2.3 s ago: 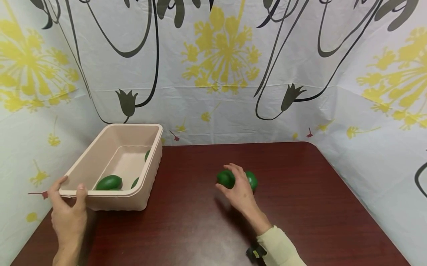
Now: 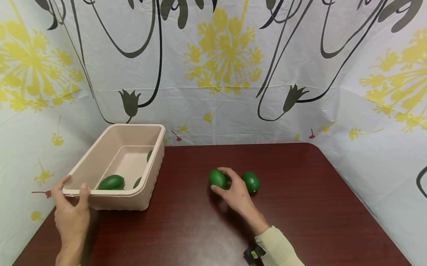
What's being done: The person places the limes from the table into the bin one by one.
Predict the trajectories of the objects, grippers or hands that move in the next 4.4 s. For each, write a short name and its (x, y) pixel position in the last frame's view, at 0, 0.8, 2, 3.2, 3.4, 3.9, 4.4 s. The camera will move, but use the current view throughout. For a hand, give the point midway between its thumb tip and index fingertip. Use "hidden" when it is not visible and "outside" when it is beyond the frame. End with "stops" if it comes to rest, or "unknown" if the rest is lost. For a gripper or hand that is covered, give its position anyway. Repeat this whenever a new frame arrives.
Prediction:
green lime: (218, 180) (211, 179) (203, 180) (192, 180) (190, 181) (185, 180) (182, 181)
right hand: (218, 178) (212, 178) (204, 179) (192, 179) (190, 179) (185, 179) (182, 180)

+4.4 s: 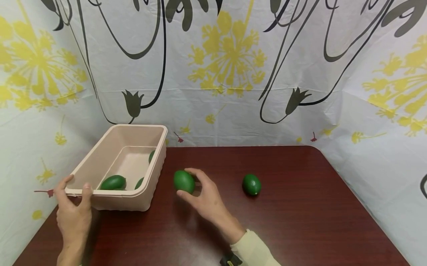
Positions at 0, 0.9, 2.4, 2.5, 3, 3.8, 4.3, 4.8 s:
green lime: (184, 182) (178, 182) (169, 180) (169, 180) (167, 179) (160, 178) (153, 178) (147, 177)
right hand: (185, 181) (179, 181) (171, 180) (170, 180) (167, 178) (160, 177) (155, 178) (150, 178)

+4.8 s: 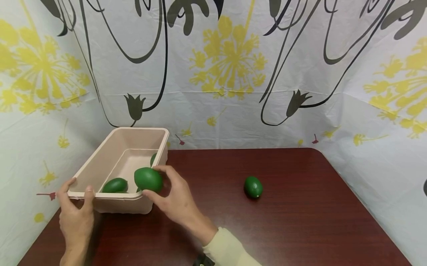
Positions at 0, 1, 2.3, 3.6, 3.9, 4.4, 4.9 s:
right hand: (151, 180) (144, 178) (158, 177) (196, 176) (203, 176) (216, 175) (226, 177)

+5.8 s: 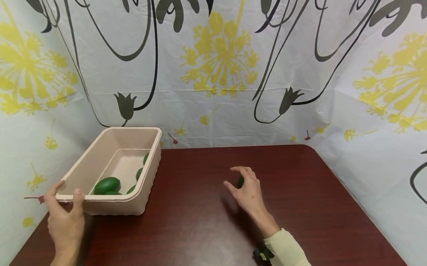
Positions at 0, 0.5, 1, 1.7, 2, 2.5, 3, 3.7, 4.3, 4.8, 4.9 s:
green lime: (244, 183) (244, 183) (245, 184) (241, 183) (241, 183) (236, 182) (231, 181) (223, 179) (216, 181) (211, 181) (211, 181)
right hand: (231, 177) (237, 178) (243, 179) (242, 181) (242, 181) (237, 179) (231, 178) (224, 177) (217, 179) (211, 180) (211, 180)

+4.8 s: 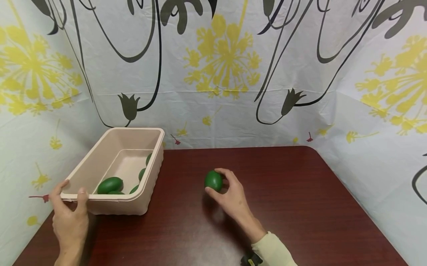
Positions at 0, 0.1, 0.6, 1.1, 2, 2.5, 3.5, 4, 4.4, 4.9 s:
green lime: (213, 182) (213, 182) (210, 182) (206, 183) (198, 182) (195, 182) (184, 183) (181, 184) (178, 184) (174, 183)
right hand: (213, 180) (213, 180) (210, 181) (205, 182) (197, 182) (194, 181) (183, 183) (180, 183) (177, 182) (173, 182)

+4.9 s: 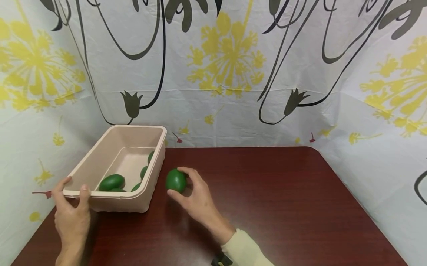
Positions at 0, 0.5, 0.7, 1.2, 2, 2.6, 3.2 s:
green lime: (176, 182) (170, 179) (167, 178) (157, 178) (146, 177) (142, 176) (139, 175)
right hand: (175, 180) (169, 178) (166, 177) (158, 177) (146, 176) (142, 176) (140, 172)

